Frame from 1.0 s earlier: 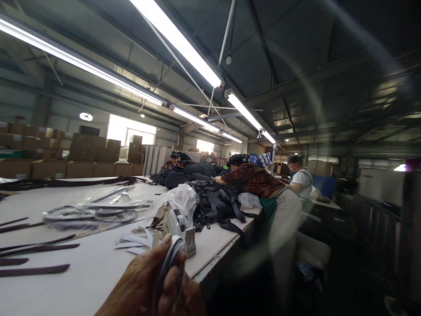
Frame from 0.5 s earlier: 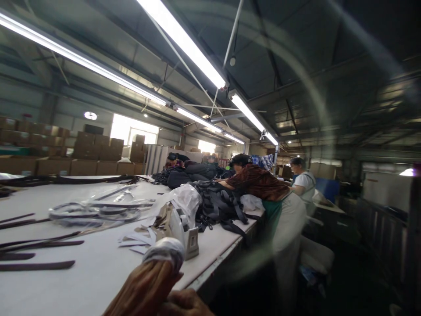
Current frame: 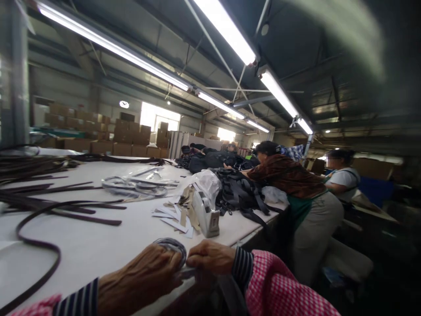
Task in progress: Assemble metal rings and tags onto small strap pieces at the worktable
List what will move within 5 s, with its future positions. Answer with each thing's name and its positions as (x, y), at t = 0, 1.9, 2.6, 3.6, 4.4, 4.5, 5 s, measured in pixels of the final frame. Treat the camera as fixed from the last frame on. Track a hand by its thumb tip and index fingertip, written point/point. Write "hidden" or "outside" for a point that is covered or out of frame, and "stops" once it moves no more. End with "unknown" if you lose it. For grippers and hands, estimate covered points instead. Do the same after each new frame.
coiled strap in clear plastic with metal ring: (171, 253) (140, 232) (138, 240) (142, 251) stops
left hand: (182, 274)/(174, 275) (146, 219)/(141, 238) (142, 249)/(143, 240) (134, 271)/(131, 272) (136, 269)/(131, 273) (137, 268)/(133, 272) (134, 272)/(131, 273)

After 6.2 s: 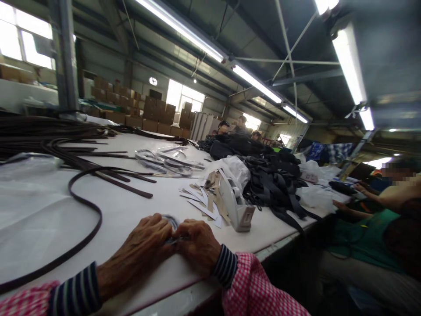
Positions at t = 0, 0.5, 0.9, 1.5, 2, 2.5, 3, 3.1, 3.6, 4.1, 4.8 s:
coiled strap in clear plastic with metal ring: (170, 226) (171, 230) (172, 230) (154, 216) (153, 218) (148, 212) (150, 211) (150, 216) (150, 217) (151, 215) (163, 210)
tan and white paper strip: hidden hidden hidden hidden (202, 208) (196, 207) (167, 224) (165, 225) (159, 225) (161, 216) (162, 212)
left hand: (176, 243)/(170, 244) (171, 241)/(168, 246) (169, 242)/(170, 245) (165, 199)/(157, 216) (161, 195)/(156, 214) (154, 190)/(154, 208) (157, 193)/(158, 203) (157, 193)/(162, 206) (156, 192)/(164, 208) (157, 193)/(158, 206) (164, 204)/(154, 214)
right hand: (174, 249)/(171, 240) (216, 205)/(215, 208) (206, 210)/(207, 211) (209, 210)/(206, 212) (208, 207)/(206, 211) (205, 205)/(207, 210) (171, 233)/(181, 241) (170, 232)/(178, 240) (161, 230)/(161, 230) (160, 219)/(157, 219) (162, 225)/(157, 229)

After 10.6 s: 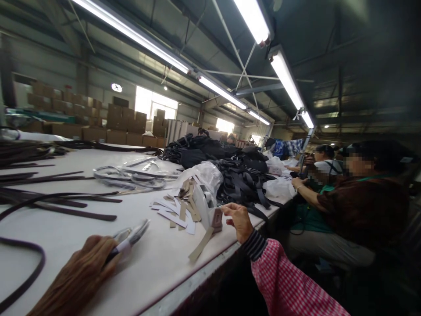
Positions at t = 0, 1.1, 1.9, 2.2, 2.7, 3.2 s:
coiled strap in clear plastic with metal ring: (127, 241) (112, 232) (105, 236) (115, 228) (110, 250) (76, 306)
tan and white paper strip: (123, 246) (111, 236) (103, 238) (112, 231) hidden hidden
left hand: (117, 254)/(120, 254) (108, 237)/(107, 249) (103, 234)/(104, 246) (107, 240)/(116, 244) (112, 249)/(115, 234) (81, 307)/(75, 287)
right hand: (219, 206)/(222, 212) (111, 237)/(123, 245) (104, 240)/(112, 242) (109, 243)/(109, 242) (121, 228)/(110, 219) (92, 272)/(80, 280)

